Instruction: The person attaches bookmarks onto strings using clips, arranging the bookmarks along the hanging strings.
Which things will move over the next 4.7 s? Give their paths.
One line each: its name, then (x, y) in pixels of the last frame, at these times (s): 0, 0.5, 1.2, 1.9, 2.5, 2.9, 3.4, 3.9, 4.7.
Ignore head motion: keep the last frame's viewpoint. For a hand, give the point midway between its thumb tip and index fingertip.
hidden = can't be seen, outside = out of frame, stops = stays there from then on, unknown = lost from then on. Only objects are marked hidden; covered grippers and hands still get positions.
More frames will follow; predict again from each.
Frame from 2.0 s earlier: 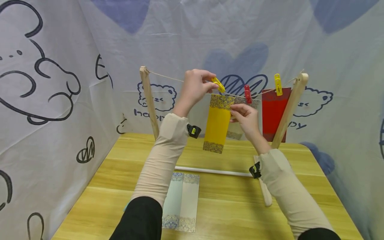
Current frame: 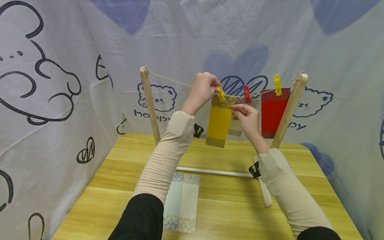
left hand: (218, 89) (219, 88) (221, 88) (218, 88) (212, 95) (203, 101) (193, 111) (180, 122) (170, 140)
right hand: (229, 108) (228, 108) (225, 112) (226, 118) (229, 124) (228, 127) (224, 135) (222, 141) (220, 149)

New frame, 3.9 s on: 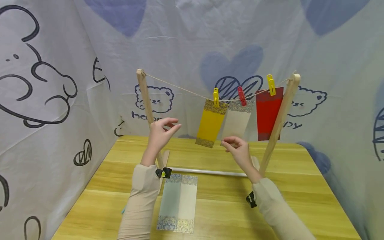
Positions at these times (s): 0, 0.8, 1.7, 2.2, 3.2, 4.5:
left hand: (179, 123) (169, 141) (159, 162) (151, 173) (145, 186) (142, 190)
right hand: (220, 140) (218, 148) (209, 162) (203, 169) (194, 182) (194, 188)

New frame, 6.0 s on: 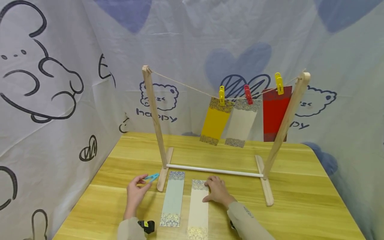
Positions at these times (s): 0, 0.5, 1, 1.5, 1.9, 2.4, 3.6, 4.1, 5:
cream bookmark: (199, 209) (199, 210) (199, 207) (198, 203) (196, 196) (196, 183) (195, 157) (193, 149) (193, 135)
light blue clip: (152, 177) (154, 176) (153, 173) (154, 171) (157, 168) (158, 163) (163, 142) (164, 133) (169, 121)
left hand: (151, 176) (153, 174) (152, 170) (151, 168) (153, 166) (154, 162) (160, 141) (160, 132) (164, 119)
right hand: (201, 188) (204, 187) (204, 181) (202, 176) (200, 171) (201, 160) (202, 140) (201, 134) (201, 118)

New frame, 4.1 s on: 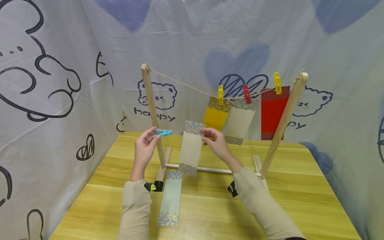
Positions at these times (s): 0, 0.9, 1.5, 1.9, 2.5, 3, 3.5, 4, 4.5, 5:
cream bookmark: (191, 148) (192, 134) (192, 129) (193, 126) (194, 121) stops
light blue clip: (163, 133) (168, 120) (173, 111) (177, 101) (183, 89) (190, 80) (196, 79) (195, 82) (195, 86) (195, 88)
left hand: (159, 131) (163, 119) (168, 109) (172, 100) (177, 88) (187, 79) (193, 76) (191, 79) (191, 83) (191, 83)
right hand: (199, 133) (199, 117) (200, 112) (200, 108) (202, 105) stops

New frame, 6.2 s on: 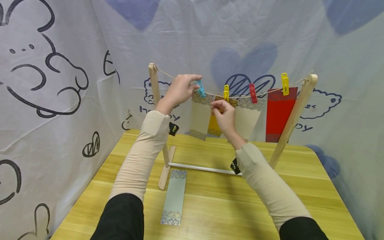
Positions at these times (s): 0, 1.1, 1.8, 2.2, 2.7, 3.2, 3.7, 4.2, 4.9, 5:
left hand: (200, 84) (196, 85) (186, 93) (183, 99) (177, 107) (172, 118) (163, 126) (158, 136) (151, 151) (149, 153)
right hand: (209, 106) (209, 116) (212, 121) (212, 125) (212, 128) (209, 133) (208, 138) (208, 142) stops

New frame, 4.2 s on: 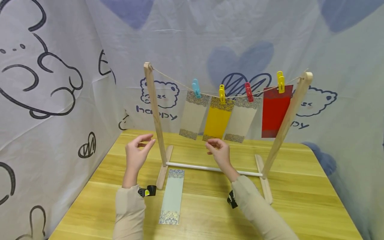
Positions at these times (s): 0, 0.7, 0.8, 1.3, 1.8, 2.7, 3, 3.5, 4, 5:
pale blue bookmark: (173, 196) (173, 196) (173, 196) (173, 196) (173, 196) (173, 196) (173, 196) (173, 196) (174, 196) (183, 200)
left hand: (154, 137) (147, 152) (145, 154) (139, 167) (137, 178) (134, 191) (133, 193) (132, 196) stops
right hand: (205, 141) (205, 143) (205, 144) (204, 146) (196, 159) (180, 181) (180, 186) (178, 187) (179, 189) (187, 193)

